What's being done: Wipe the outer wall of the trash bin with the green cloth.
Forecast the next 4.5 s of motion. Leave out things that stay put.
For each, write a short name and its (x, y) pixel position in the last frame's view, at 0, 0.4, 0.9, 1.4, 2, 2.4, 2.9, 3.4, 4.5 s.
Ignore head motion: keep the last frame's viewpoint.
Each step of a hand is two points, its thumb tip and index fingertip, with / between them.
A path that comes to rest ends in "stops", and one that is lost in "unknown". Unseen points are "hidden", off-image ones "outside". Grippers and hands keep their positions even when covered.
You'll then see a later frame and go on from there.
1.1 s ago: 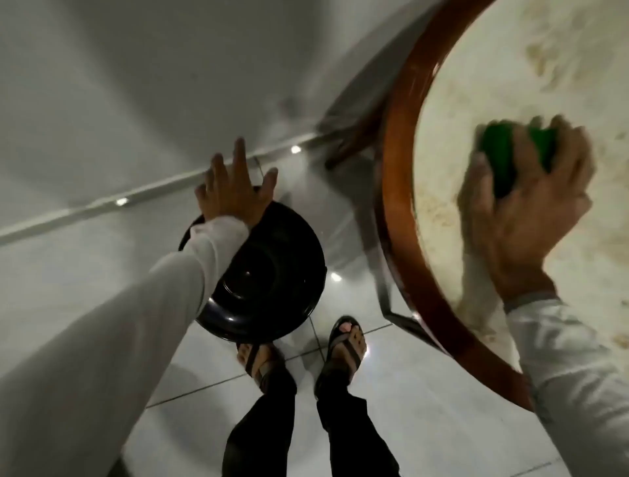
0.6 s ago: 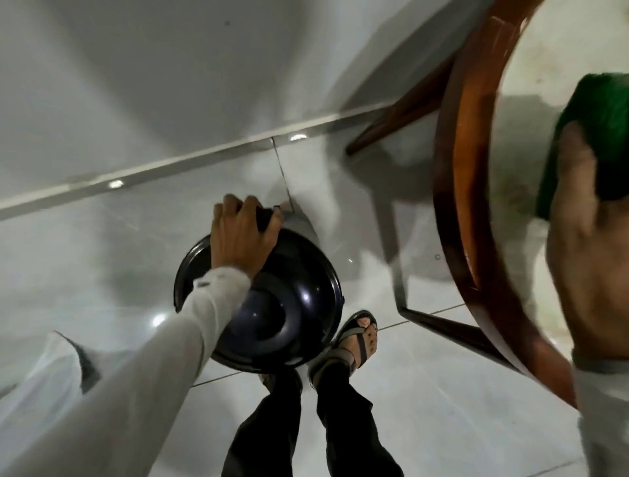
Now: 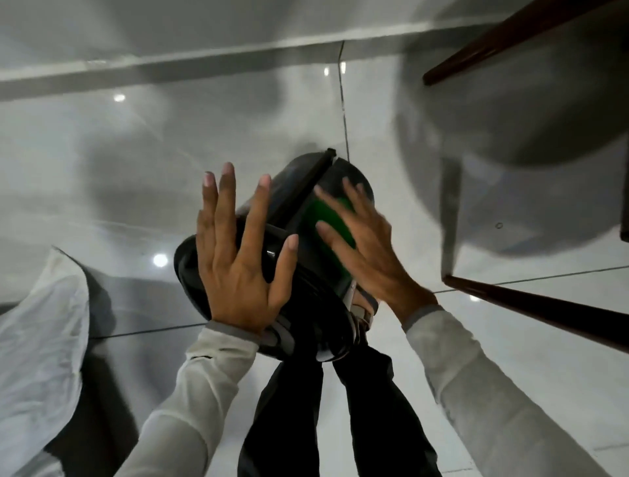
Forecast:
black trash bin: (285, 256) (286, 239) (305, 227) (312, 211) (312, 222) (296, 250) (299, 260) (309, 278) (316, 273)
green cloth: (329, 221) (321, 208) (341, 169) (366, 172) (373, 200) (378, 242) (313, 241) (383, 253) (355, 278)
left hand: (288, 228)/(259, 181) (270, 215)/(228, 168) (259, 200)/(218, 156) (266, 171)/(233, 126) (244, 183)/(241, 171) (275, 224)/(282, 246) (323, 281)/(259, 220) (321, 279)/(279, 228) (287, 237)/(262, 195)
right hand: (318, 220)/(316, 181) (322, 191)/(313, 164) (331, 157)/(336, 144) (365, 164)/(371, 157) (378, 195)/(376, 192) (388, 230)/(388, 212) (310, 254)/(297, 231) (384, 246)/(387, 230) (354, 279)/(349, 249)

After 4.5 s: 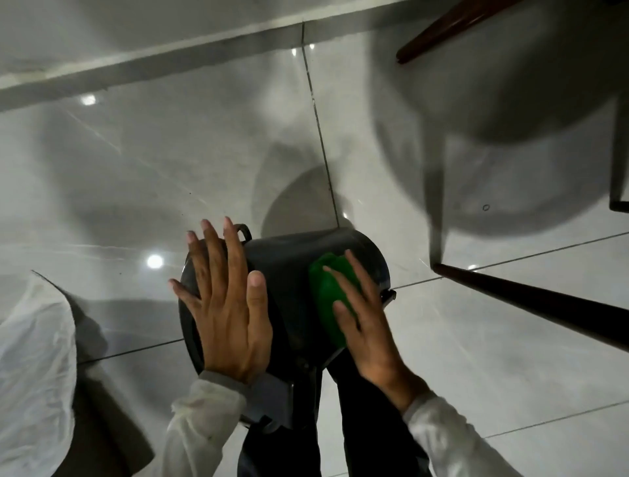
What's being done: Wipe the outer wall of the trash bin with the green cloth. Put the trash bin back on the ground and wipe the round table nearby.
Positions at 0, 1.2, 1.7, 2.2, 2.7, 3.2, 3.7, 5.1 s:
black trash bin: (283, 307) (287, 304) (296, 302) (302, 300) (286, 306) (287, 309) (301, 288) hidden
green cloth: (334, 292) (332, 306) (353, 303) (376, 242) (356, 257) (371, 282) (425, 228) outside
left hand: (248, 269)/(218, 222) (253, 254)/(211, 216) (279, 243)/(234, 204) (322, 242)/(281, 194) (259, 266)/(223, 225) (274, 268)/(278, 244) (273, 196)/(267, 240) unknown
right hand: (333, 294)/(325, 262) (334, 336)/(315, 326) (354, 330)/(330, 319) (375, 232)/(373, 223) (352, 247)/(344, 236) (361, 276)/(364, 260) (437, 208)/(427, 206) outside

